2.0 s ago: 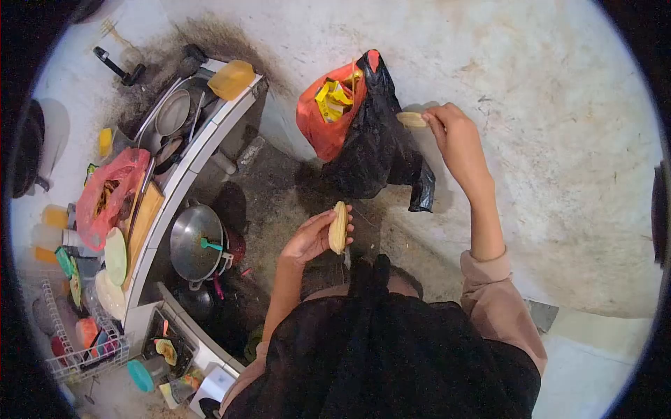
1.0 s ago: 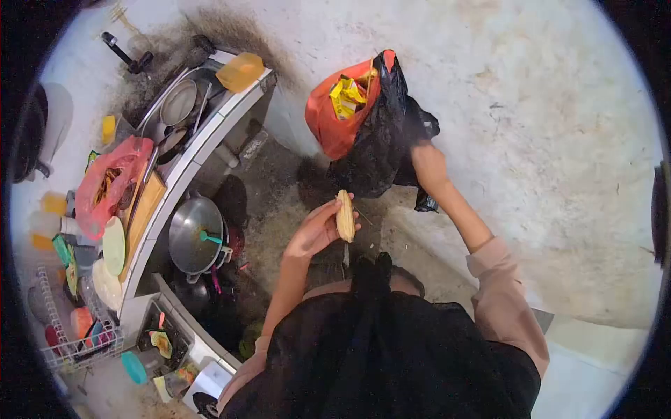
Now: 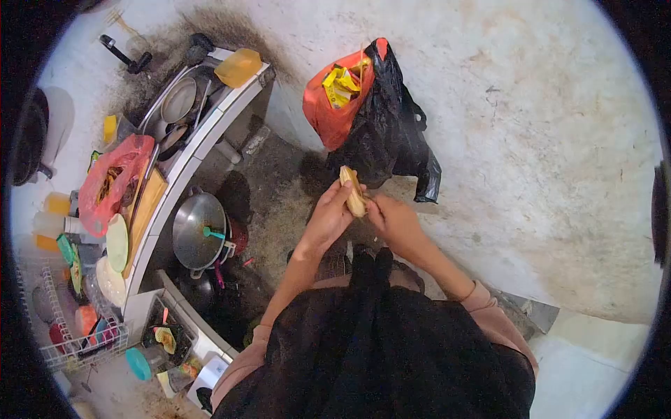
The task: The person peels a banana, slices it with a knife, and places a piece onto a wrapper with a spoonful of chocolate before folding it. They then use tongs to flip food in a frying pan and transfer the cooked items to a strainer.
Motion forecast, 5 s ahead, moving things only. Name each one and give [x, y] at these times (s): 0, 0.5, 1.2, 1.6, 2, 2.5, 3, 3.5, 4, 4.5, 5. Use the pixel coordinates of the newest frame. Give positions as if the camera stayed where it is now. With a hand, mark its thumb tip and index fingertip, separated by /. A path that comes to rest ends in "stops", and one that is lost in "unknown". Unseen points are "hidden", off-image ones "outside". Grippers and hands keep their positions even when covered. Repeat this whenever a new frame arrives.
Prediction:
peeled banana: [352, 192] [340, 211] [344, 215] [345, 203] [340, 197] [298, 205] [234, 226] [140, 216] [145, 199] [143, 206] [143, 206]
banana peel piece: [361, 190] [433, 137] [416, 124] hidden hidden hidden hidden hidden hidden hidden hidden
left hand: [345, 182]/[357, 174] [334, 196]/[357, 194] [333, 201]/[349, 196] [336, 191]/[344, 192] [330, 180]/[340, 188] [266, 192]/[296, 196] [209, 215]/[231, 214] [140, 222]/[130, 215] [142, 206]/[134, 199] [127, 218]/[123, 220] [140, 253]/[144, 253]
right hand: [368, 206]/[376, 208] [449, 151]/[450, 160] [423, 121]/[427, 123] [421, 147]/[419, 143] [356, 212]/[356, 197] [302, 203]/[298, 198] [192, 162]/[192, 161] [140, 171]/[142, 168] [108, 158]/[107, 155] [111, 172]/[111, 171] [130, 205]/[132, 201]

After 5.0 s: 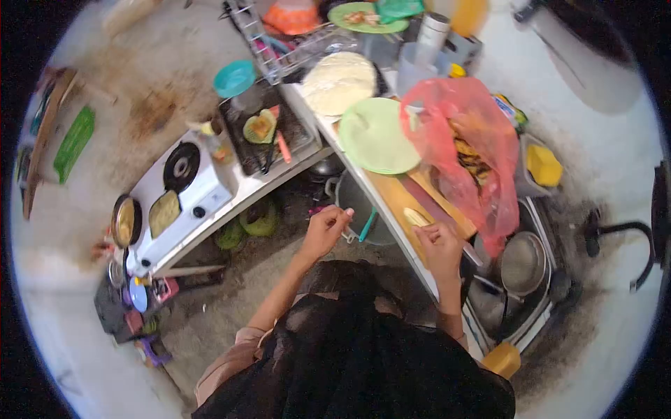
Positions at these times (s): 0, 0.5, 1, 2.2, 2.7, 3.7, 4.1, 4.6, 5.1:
black-handled metal tongs: [270, 152] [270, 152] [261, 149] [149, 202] [118, 228] [118, 223] [115, 216] [118, 217] [112, 208]
fried banana roll: hidden hidden hidden [124, 227] [124, 227] [111, 232] [109, 233] [106, 229] [109, 225]
left hand: [349, 215]/[348, 217] [252, 184]/[257, 190] [259, 162]/[258, 171] [184, 270]/[190, 271] [123, 294]/[125, 293] [120, 291]/[122, 289] [123, 292]/[124, 291] [119, 281]/[117, 282] [118, 281]/[117, 282]
right hand: [420, 229]/[425, 232] [261, 163]/[268, 159] [262, 157]/[270, 142] [164, 213]/[164, 189] [127, 219]/[115, 214] [119, 221]/[128, 215] [122, 209]/[112, 202] [120, 214]/[128, 207] [109, 204]/[122, 197]

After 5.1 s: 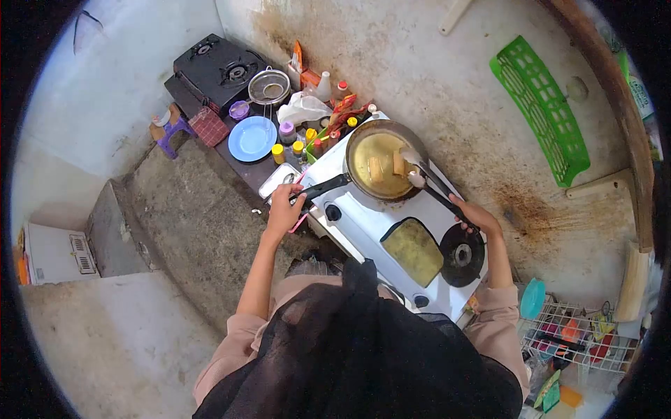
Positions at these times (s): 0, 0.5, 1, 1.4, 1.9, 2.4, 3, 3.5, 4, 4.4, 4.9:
black-handled metal tongs: [436, 186] [418, 183] [431, 192] [435, 185] [436, 188] [448, 170] [422, 190] [430, 180] [425, 187] [434, 181] [429, 182]
fried banana roll: [398, 162] [398, 162] [404, 156] [411, 144] [415, 145] [440, 118] [405, 163] [400, 176] [391, 171] [405, 154] [419, 141]
left hand: [303, 196]/[299, 188] [304, 198]/[300, 190] [294, 198]/[291, 191] [291, 200]/[287, 192] [291, 201]/[287, 193] [274, 196]/[271, 192] [268, 263]/[268, 267] [277, 266]/[275, 272] [280, 273]/[276, 279] [277, 279]/[274, 283] [281, 273]/[275, 275]
right hand: [451, 195]/[454, 215] [425, 202]/[444, 201] [447, 200]/[439, 213] [450, 206]/[444, 214] [450, 209]/[444, 217] [446, 206]/[459, 195] [427, 215]/[436, 210] [438, 202]/[447, 199] [443, 197]/[452, 206] [445, 200]/[455, 199] [429, 213]/[439, 207]

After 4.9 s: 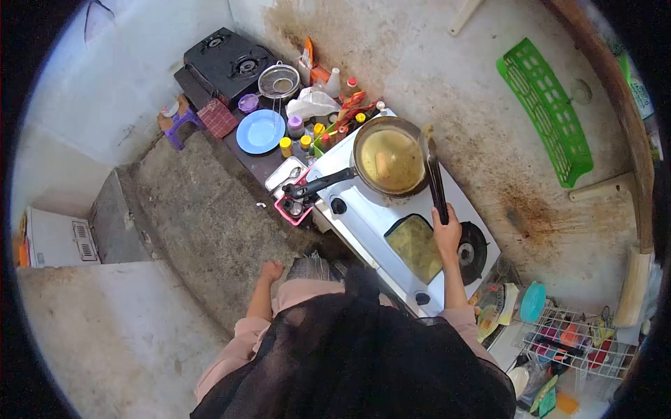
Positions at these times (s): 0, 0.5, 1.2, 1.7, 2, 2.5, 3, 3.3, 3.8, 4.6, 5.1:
black-handled metal tongs: [434, 178] [433, 182] [439, 182] [431, 183] [426, 184] [430, 179] [426, 182] [426, 181] [431, 182] [429, 193] [453, 309]
fried banana roll: [426, 137] [423, 140] [435, 137] [422, 141] [415, 141] [426, 134] [421, 136] [419, 138] [430, 133] [427, 148] [474, 259]
left hand: [284, 265]/[277, 267] [283, 268]/[277, 273] [285, 269]/[279, 273] [287, 264]/[282, 267] [288, 268]/[280, 267] [285, 259]/[279, 261] [279, 253]/[274, 253] [280, 251]/[274, 251] [279, 252]/[273, 253] [284, 257]/[277, 257] [304, 257]/[297, 253]
right hand: [434, 208]/[443, 203] [433, 210]/[445, 204] [435, 210]/[445, 207] [432, 212]/[442, 208] [428, 211]/[438, 208] [428, 207]/[438, 204] [422, 208]/[433, 206] [423, 210]/[435, 207] [426, 207]/[437, 205] [424, 219]/[434, 218] [449, 331]/[438, 327]

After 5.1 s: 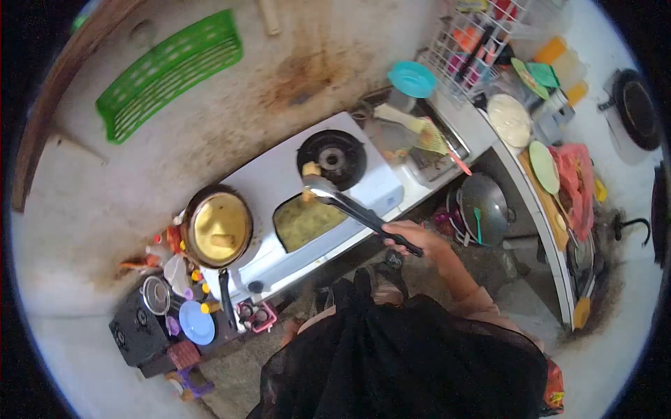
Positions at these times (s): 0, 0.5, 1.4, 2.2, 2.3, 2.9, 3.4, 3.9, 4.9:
black-handled metal tongs: [362, 215] [478, 175] [489, 163] [488, 167] [485, 167] stops
fried banana roll: [310, 178] [458, 153] [474, 136] [475, 143] [473, 142] [468, 137] stops
left hand: [306, 319]/[303, 322] [361, 285]/[355, 288] [442, 170]/[443, 176] [429, 145]/[429, 155] [424, 142]/[423, 152] [421, 149]/[413, 153] [431, 150]/[428, 155] stops
right hand: [385, 226]/[379, 235] [489, 190]/[492, 191] [504, 180]/[501, 187] [503, 187]/[502, 194] [500, 186]/[500, 193] [498, 180]/[498, 187] stops

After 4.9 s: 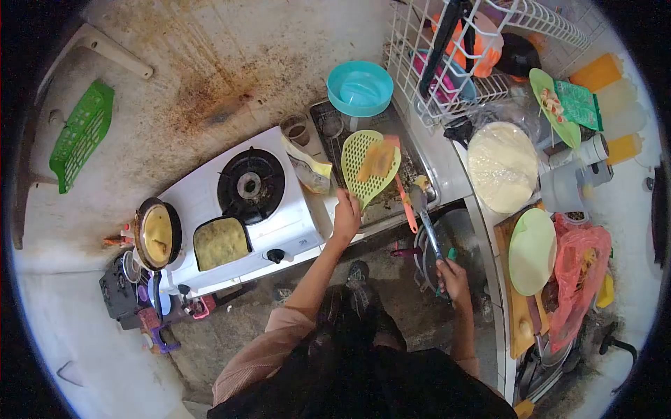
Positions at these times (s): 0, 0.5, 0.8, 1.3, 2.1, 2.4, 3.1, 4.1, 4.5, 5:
black-handled metal tongs: [430, 228] [428, 225] [396, 247] [224, 313] [118, 308] [114, 306] [132, 300] [154, 344] [181, 360] [148, 325]
light green plastic strainer: [369, 163] [356, 195] [293, 256] [168, 349] [135, 339] [136, 324] [135, 308] [124, 327] [156, 338] [146, 306]
fried banana roll: [419, 184] [414, 180] [371, 203] [185, 282] [99, 295] [100, 290] [120, 280] [126, 306] [156, 336] [157, 288]
pair of fried banana rolls: [376, 161] [368, 191] [320, 239] [192, 320] [150, 324] [154, 316] [158, 293] stops
left hand: [354, 194]/[350, 195] [338, 225]/[336, 226] [283, 278]/[283, 279] [188, 356]/[192, 357] [151, 346]/[154, 347] [148, 325]/[148, 326] [149, 314]/[148, 315] [142, 335]/[143, 333] [172, 340]/[172, 337] [163, 314]/[164, 313]
right hand: [440, 261]/[439, 272] [441, 261]/[439, 269] [417, 286]/[417, 291] [245, 336]/[252, 334] [128, 321]/[134, 321] [121, 321]/[126, 319] [134, 316]/[140, 310] [164, 368]/[170, 361] [195, 385]/[207, 374] [159, 350]/[171, 337]

